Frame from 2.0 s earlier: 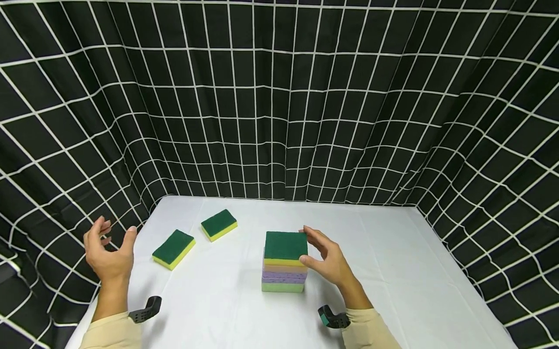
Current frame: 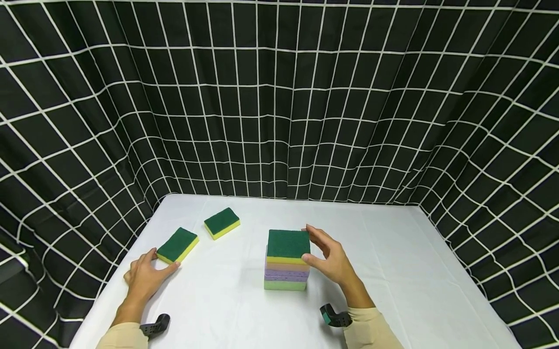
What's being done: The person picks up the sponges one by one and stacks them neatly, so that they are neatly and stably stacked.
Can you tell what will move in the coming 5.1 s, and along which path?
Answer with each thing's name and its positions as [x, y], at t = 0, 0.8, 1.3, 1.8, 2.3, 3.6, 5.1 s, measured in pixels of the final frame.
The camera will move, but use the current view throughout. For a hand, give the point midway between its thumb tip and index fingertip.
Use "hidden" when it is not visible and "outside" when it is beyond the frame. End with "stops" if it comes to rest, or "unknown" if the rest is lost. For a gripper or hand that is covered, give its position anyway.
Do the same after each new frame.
green and yellow sponge: [177, 246] [167, 245] [167, 231] [179, 215] [208, 208] [282, 229] [290, 237]
left hand: [170, 258] [158, 255] [158, 240] [168, 225] [196, 217] [270, 229] [278, 233]

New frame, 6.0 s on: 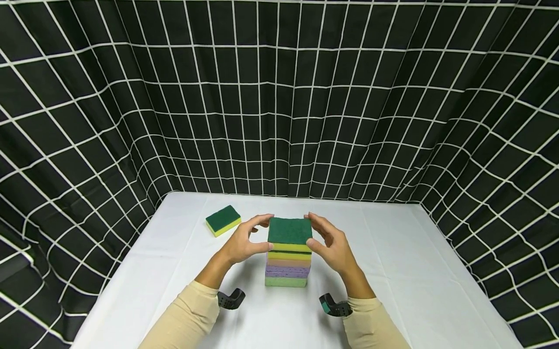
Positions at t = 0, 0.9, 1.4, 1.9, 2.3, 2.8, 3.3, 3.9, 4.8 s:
green and yellow sponge: [223, 220] [223, 220] [223, 220] [223, 220] [223, 220] [224, 220] [220, 222] [215, 223] [220, 208]
left hand: [278, 230] [214, 213] [208, 222] [212, 222] [217, 225] [219, 226] [216, 227] [209, 228] [211, 213]

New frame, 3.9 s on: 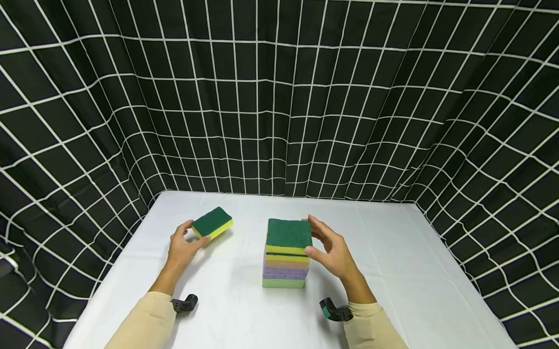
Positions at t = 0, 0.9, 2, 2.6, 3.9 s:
green and yellow sponge: [212, 224] [218, 209] [253, 206] [279, 215] [291, 227]
left hand: [205, 229] [208, 214] [239, 209] [266, 215] [280, 223]

